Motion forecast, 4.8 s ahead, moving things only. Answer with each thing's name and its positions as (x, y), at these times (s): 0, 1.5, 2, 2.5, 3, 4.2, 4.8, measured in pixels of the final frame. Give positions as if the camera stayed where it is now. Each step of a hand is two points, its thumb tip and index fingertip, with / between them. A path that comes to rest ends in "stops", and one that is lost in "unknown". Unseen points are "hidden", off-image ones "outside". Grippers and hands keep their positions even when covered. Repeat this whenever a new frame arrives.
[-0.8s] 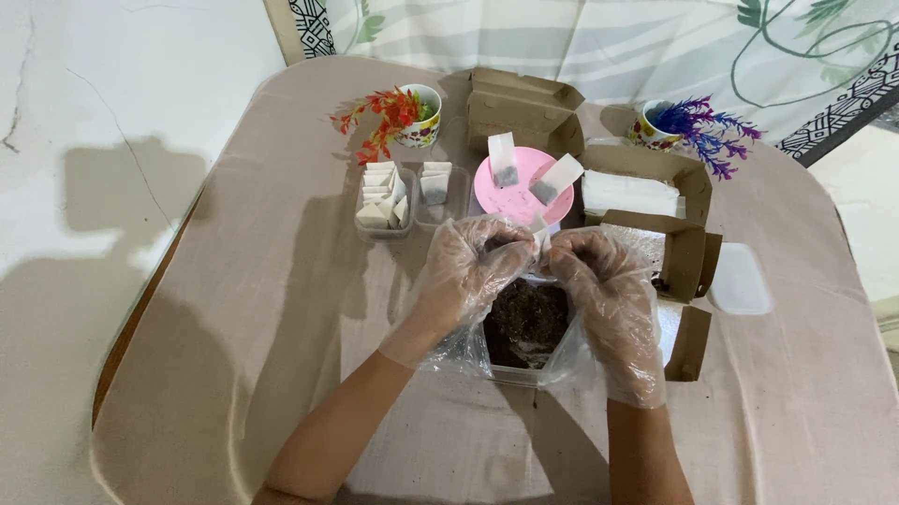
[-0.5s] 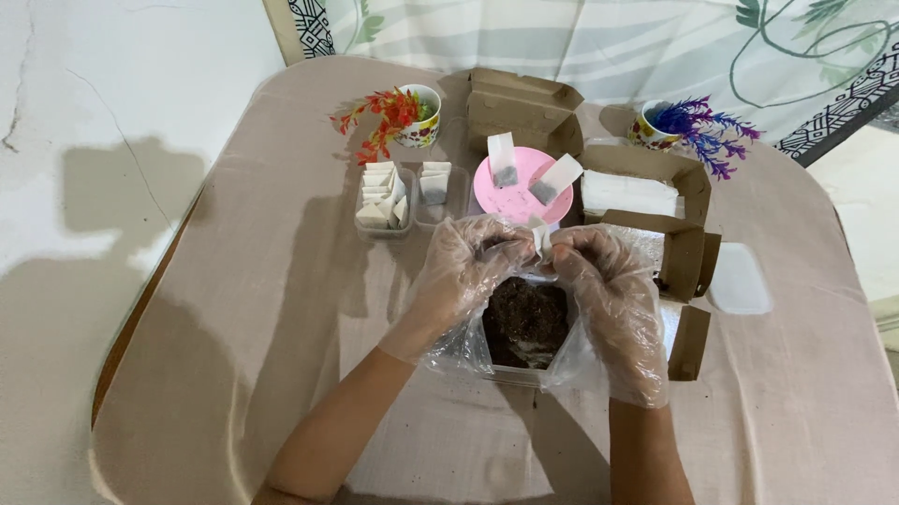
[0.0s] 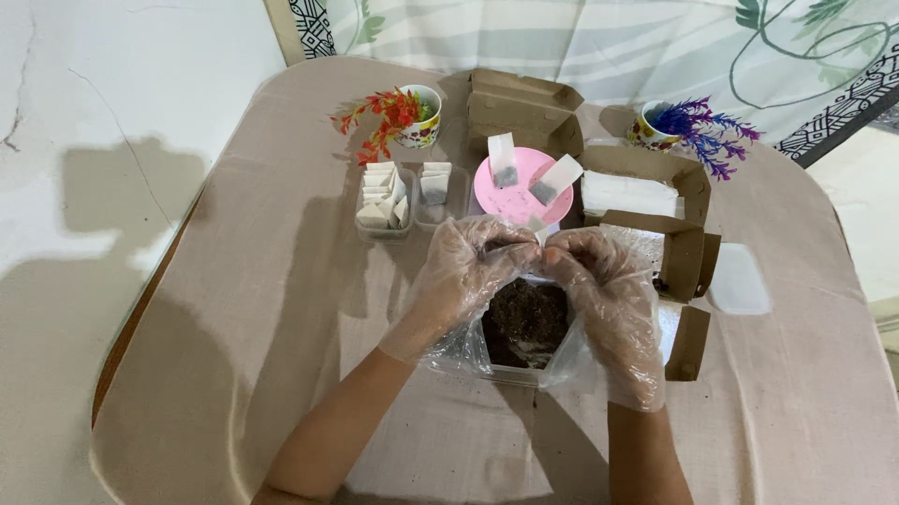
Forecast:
empty white tea bag: (541, 236) (543, 241) (538, 262) (520, 279) (518, 291) (533, 251) (539, 247)
left hand: (538, 251)/(530, 236) (552, 254)/(545, 248) (525, 252)/(524, 250) (511, 241)/(521, 240) (525, 270)/(523, 248) (526, 256)/(518, 267) (526, 260)/(514, 273)
right hand: (541, 250)/(545, 251) (533, 254)/(537, 259) (548, 265)/(549, 251) (520, 279)/(523, 259) (520, 283)/(526, 283) (543, 272)/(558, 263) (534, 277)/(549, 262)

